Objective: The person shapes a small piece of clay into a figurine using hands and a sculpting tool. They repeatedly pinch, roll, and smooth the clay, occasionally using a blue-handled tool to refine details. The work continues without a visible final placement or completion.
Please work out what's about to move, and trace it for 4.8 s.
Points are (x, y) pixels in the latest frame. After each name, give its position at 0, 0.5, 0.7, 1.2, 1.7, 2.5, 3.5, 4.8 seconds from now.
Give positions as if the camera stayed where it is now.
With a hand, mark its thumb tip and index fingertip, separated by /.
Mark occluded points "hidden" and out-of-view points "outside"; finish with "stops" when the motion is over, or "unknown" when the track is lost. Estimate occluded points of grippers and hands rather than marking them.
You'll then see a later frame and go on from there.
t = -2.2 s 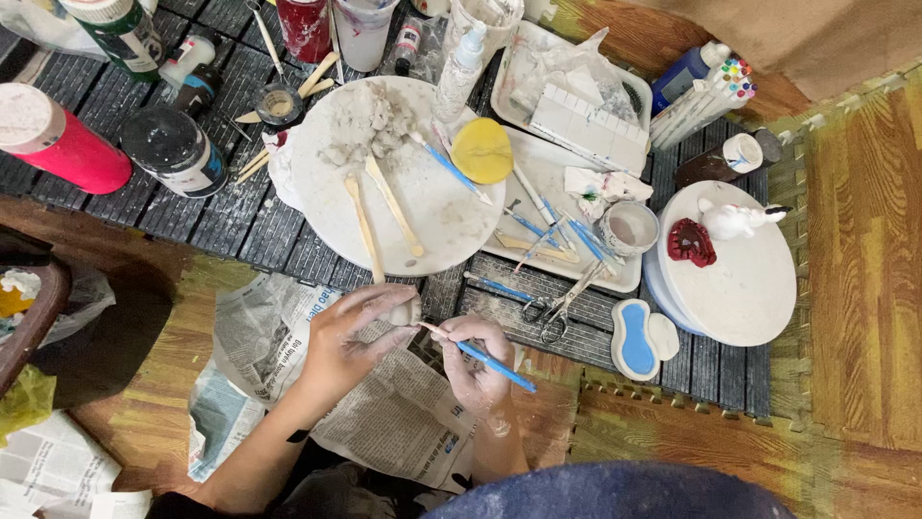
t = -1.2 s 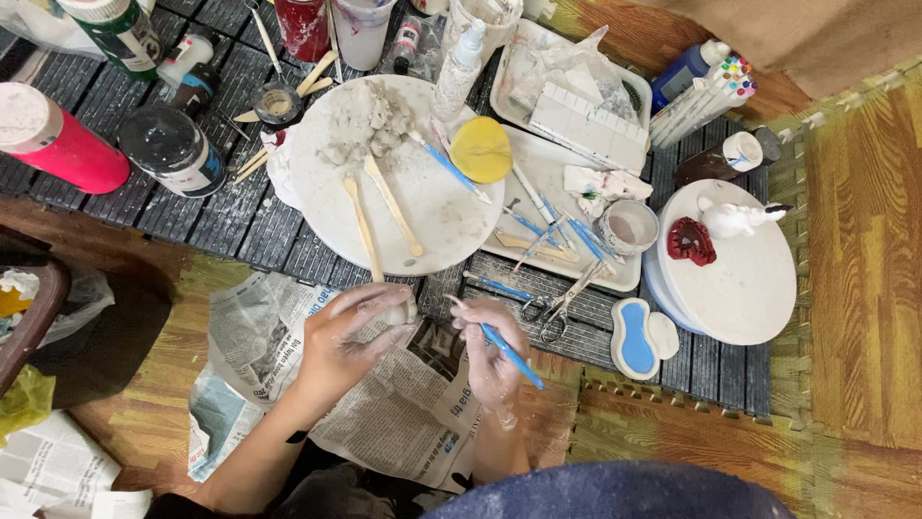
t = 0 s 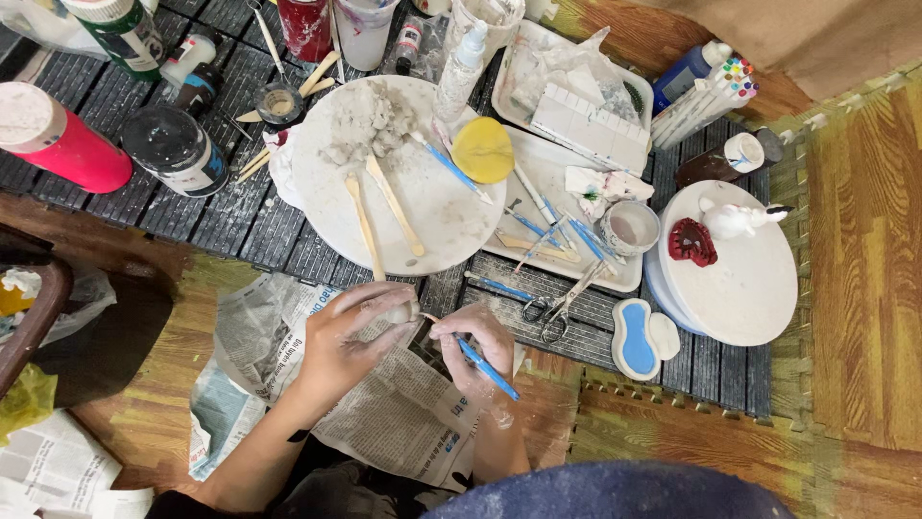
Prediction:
small gray clay figurine: (401, 311) (407, 317) (408, 321) (413, 330) (409, 316) (406, 315) (404, 315) (415, 317)
blue sculpting tool with thin tip: (477, 359) (477, 337) (479, 337) (487, 328) (499, 349) (492, 341) (508, 330) (480, 339)
left hand: (410, 330)/(408, 295) (411, 337)/(412, 303) (414, 334)/(417, 307) (418, 346)/(420, 309) (419, 338)/(418, 300) (419, 334)/(402, 286) (415, 335)/(402, 299) (425, 343)/(403, 280)
right hand: (442, 329)/(441, 328) (430, 325)/(440, 310) (427, 327)/(441, 313) (439, 325)/(448, 307) (476, 323)/(462, 306) (453, 321)/(461, 317) (483, 307)/(475, 300) (431, 328)/(449, 309)

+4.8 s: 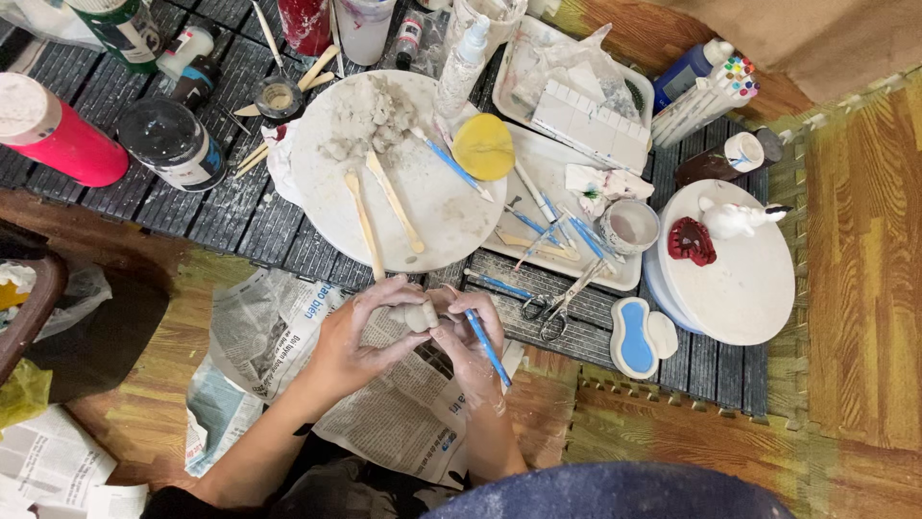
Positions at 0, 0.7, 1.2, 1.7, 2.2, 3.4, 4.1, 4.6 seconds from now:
blue sculpting tool with thin tip: (481, 337) (491, 359) (486, 359) (506, 336) (487, 352) (476, 338) (469, 338) (471, 344)
left hand: (426, 341)/(405, 278) (415, 334)/(404, 279) (416, 333)/(403, 283) (416, 333)/(402, 282) (417, 332)/(406, 282) (422, 345)/(401, 274) (408, 333)/(404, 289) (421, 332)/(416, 295)
right hand: (432, 326)/(450, 308) (456, 326)/(467, 325) (449, 322)/(463, 323) (485, 307)/(475, 301) (462, 322)/(458, 315) (430, 331)/(449, 308) (427, 330)/(445, 313) (422, 329)/(450, 311)

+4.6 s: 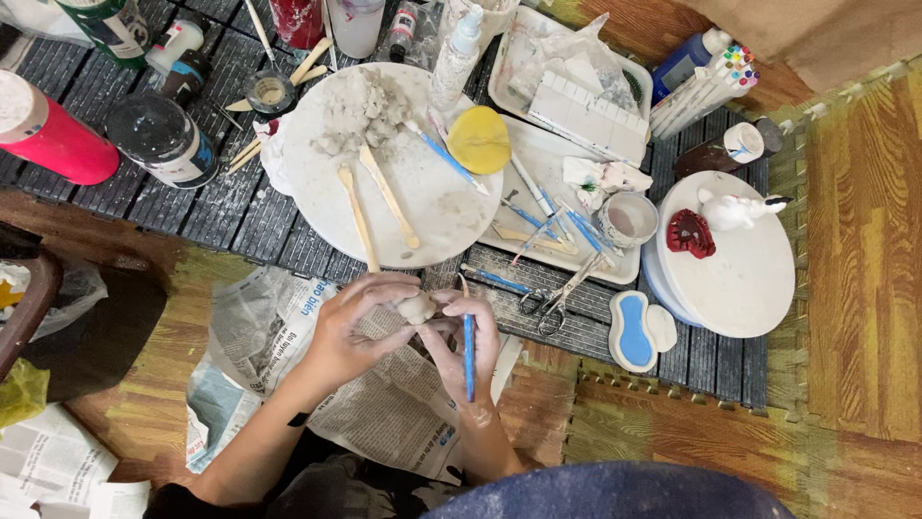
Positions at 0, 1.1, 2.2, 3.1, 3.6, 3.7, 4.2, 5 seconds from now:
small gray clay figurine: (416, 308) (376, 303) (348, 297) (403, 320) stops
blue sculpting tool with thin tip: (468, 342) (494, 271) (411, 213) stops
blue sculpting tool with white tips: (447, 157) (447, 157) (491, 186) (494, 315) (492, 312) (494, 311) (502, 303) (504, 310)
left hand: (418, 330)/(412, 293) (395, 318)/(383, 283) (367, 315)/(352, 281) (418, 338)/(410, 302) (416, 337)/(411, 304) (416, 337)/(411, 306) (421, 344)/(409, 309) (419, 340)/(407, 315)
right hand: (419, 327)/(447, 309) (479, 255)/(478, 236) (508, 218)/(493, 203) (437, 322)/(444, 316) (440, 321)/(448, 315) (443, 320)/(451, 314) (455, 312)/(460, 308) (452, 320)/(458, 314)

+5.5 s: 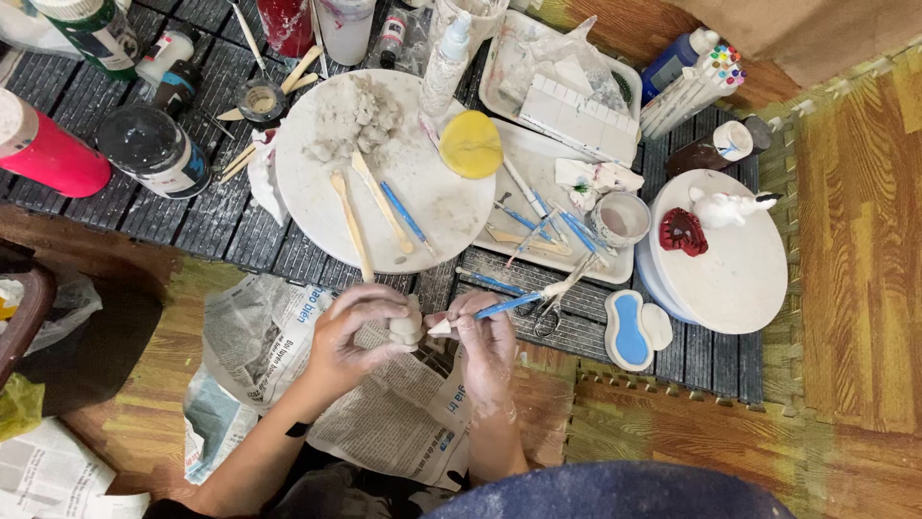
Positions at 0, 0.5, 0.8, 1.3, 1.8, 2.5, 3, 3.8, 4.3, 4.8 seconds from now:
small gray clay figurine: (406, 323) (415, 311) (415, 311) (414, 313) (415, 308) (414, 313) (413, 309) (414, 312) (409, 316) (400, 304)
blue sculpting tool with white tips: (503, 307) (505, 325) (503, 326) (514, 314) (504, 327) (516, 320) (511, 325) (505, 328) (517, 318) (499, 239)
left hand: (414, 353)/(405, 310) (416, 338)/(406, 305) (416, 338)/(405, 307) (414, 339)/(403, 305) (417, 335)/(411, 309) (412, 341)/(401, 305) (422, 337)/(408, 297) (421, 334)/(401, 302) (410, 343)/(397, 300) (400, 329)/(389, 284)
right hand: (464, 317)/(462, 314) (444, 322)/(456, 321) (442, 322)/(453, 321) (467, 315)/(470, 313) (443, 325)/(457, 322) (464, 316)/(470, 312) (459, 323)/(465, 319) (444, 325)/(456, 322) (466, 316)/(470, 312) (468, 273)/(465, 259)

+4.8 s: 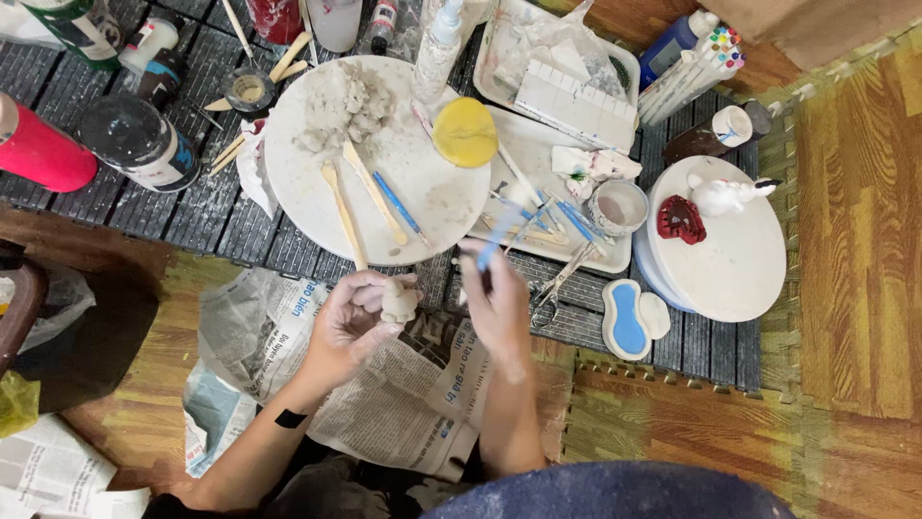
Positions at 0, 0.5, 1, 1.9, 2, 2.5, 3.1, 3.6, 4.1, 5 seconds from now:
small gray clay figurine: (398, 301) (385, 297) (401, 306) (408, 308) (408, 309) (414, 317) (416, 327) (418, 330) (422, 335) (425, 327)
blue sculpting tool with white tips: (497, 235) (430, 177) stops
left hand: (398, 326)/(386, 281) (369, 308)/(377, 273) (392, 325)/(393, 288) (407, 345)/(412, 314) (405, 341)/(412, 306) (407, 346)/(410, 313) (407, 349)/(413, 304) (408, 352)/(417, 308) (408, 355)/(427, 313) (413, 350)/(426, 307)
right hand: (466, 269)/(463, 255) (412, 311)/(411, 273) (412, 318)/(413, 288) (418, 317)/(426, 286) (419, 318)/(427, 285) (423, 324)/(431, 289) (433, 339)/(437, 302) (426, 342)/(432, 314) (432, 346)/(439, 321) (436, 336)/(443, 305)

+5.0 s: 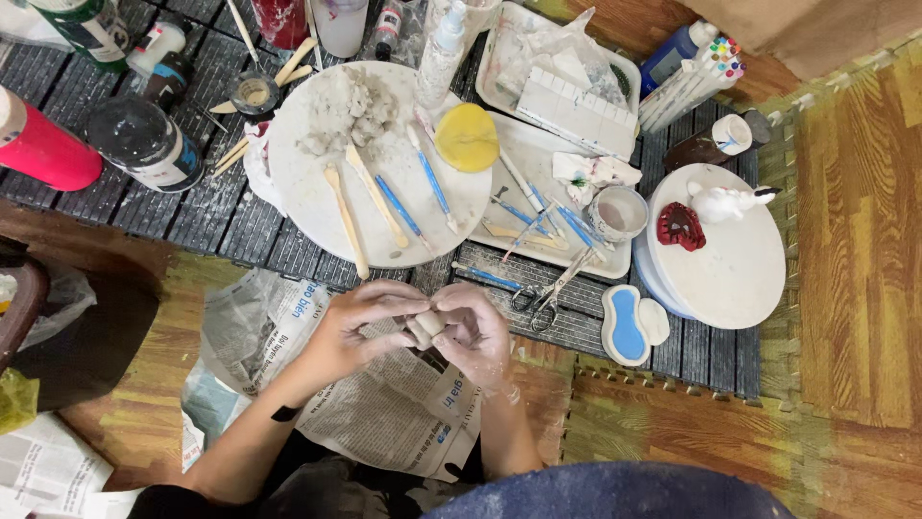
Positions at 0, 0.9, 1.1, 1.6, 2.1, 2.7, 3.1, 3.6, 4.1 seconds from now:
small gray clay figurine: (425, 327) (426, 340) (427, 342) (427, 342) (420, 317) (414, 291) (418, 301) stops
left hand: (413, 350)/(426, 308) (413, 367)/(432, 334) (416, 366)/(428, 335) (425, 361)/(438, 317) (400, 319)/(410, 304) (405, 311)/(403, 272) (416, 326)/(407, 288) (399, 316)/(396, 280) (391, 310)/(403, 284)
right hand: (435, 336)/(442, 306) (436, 344)/(441, 319) (436, 345)/(444, 322) (437, 327)/(443, 321) (472, 317)/(459, 329) (423, 321)/(444, 283) (427, 316)/(443, 293) (436, 313)/(454, 285) (432, 308)/(450, 287)

